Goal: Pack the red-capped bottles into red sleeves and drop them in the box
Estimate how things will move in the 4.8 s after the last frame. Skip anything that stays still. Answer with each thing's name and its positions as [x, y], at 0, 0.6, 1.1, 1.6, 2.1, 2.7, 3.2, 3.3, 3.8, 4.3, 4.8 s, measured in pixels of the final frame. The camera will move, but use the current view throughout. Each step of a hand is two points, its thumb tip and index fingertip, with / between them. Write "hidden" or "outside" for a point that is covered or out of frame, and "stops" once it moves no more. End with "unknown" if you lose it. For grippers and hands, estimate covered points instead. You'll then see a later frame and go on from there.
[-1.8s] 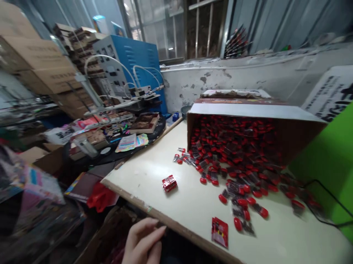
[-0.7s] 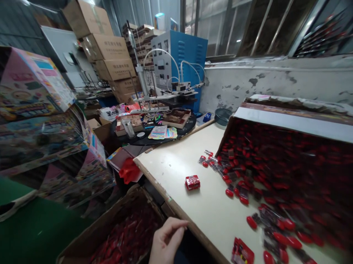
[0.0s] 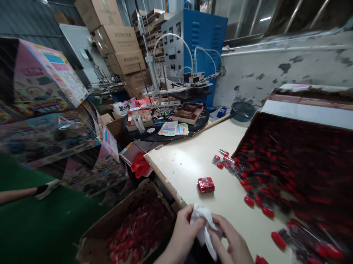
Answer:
crumpled white tissue: [204, 226] [178, 160] stops
red printed sleeve: outside outside outside outside outside outside [254, 260] [254, 260] [251, 251] [250, 239] [253, 247]
left hand: [204, 217]/[204, 215] [177, 164]/[170, 159] [247, 244]/[244, 251] outside/[257, 262] [263, 263]/[256, 263] outside/[252, 258] [252, 253]/[249, 263] [252, 253]/outside [256, 252]/[252, 263] [254, 237]/[246, 243] [255, 239]/[253, 242]
right hand: [211, 230]/[206, 217] outside/[274, 258] [305, 257]/[290, 244] [288, 241]/[277, 226] outside outside outside outside outside outside outside

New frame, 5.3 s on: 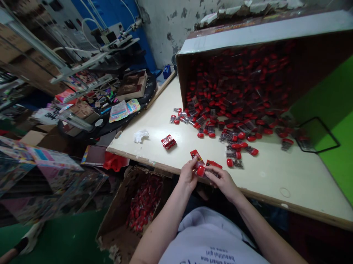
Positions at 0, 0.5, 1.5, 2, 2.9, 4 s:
red printed sleeve: [197, 160] [195, 160] [194, 164] [193, 166] [192, 163] [189, 164]
red-capped clear bottle: [206, 172] [204, 176] [207, 171] [205, 173] [201, 170] [195, 173]
left hand: [196, 156]/[199, 160] [194, 157]/[195, 161] [197, 165]/[197, 165] [201, 170]/[198, 167] [198, 164]/[202, 167] [191, 164]/[195, 166]
right hand: [207, 172]/[203, 169] [205, 175]/[201, 171] [207, 172]/[204, 169] [205, 174]/[204, 169] [202, 170]/[202, 169] [199, 180]/[198, 169]

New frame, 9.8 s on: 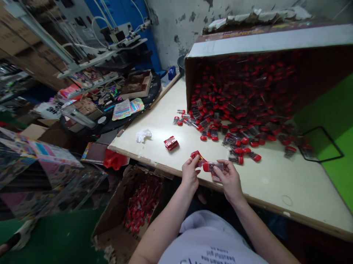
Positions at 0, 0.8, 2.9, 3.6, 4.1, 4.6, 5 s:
red printed sleeve: [197, 158] [194, 163] [177, 168] [188, 162] [189, 163] [189, 164] [190, 166]
red-capped clear bottle: [212, 167] [208, 170] hidden [199, 171] [198, 172] [196, 174] [199, 175]
left hand: [198, 155]/[199, 159] [195, 160]/[194, 160] [182, 170]/[185, 168] [194, 165]/[196, 164] [194, 167]/[198, 168] [190, 165]/[195, 169] [192, 168]/[198, 170]

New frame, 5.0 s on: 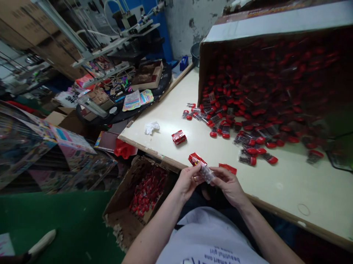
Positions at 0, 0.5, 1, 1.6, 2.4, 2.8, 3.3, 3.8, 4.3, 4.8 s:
red printed sleeve: hidden hidden hidden hidden [225, 173] [226, 173] [221, 170] [210, 160] [207, 157] [206, 156]
red-capped clear bottle: hidden hidden hidden hidden [247, 160] [250, 168] [235, 175] [237, 174] [224, 172] [222, 172]
left hand: [200, 165]/[205, 167] [201, 163]/[207, 167] [203, 165]/[209, 167] [203, 166]/[208, 169] [151, 179]/[148, 179] [225, 171]/[219, 171] [219, 169]/[218, 175] [213, 159]/[212, 164] [210, 155]/[210, 158] [210, 156]/[210, 159]
right hand: [212, 178]/[210, 168] [211, 178]/[209, 171] [209, 174]/[211, 167] [208, 171]/[211, 168] [243, 158]/[247, 155] [247, 171]/[250, 163] [231, 175]/[234, 167] [232, 175]/[235, 165] [220, 175]/[223, 164] [218, 175]/[222, 164]

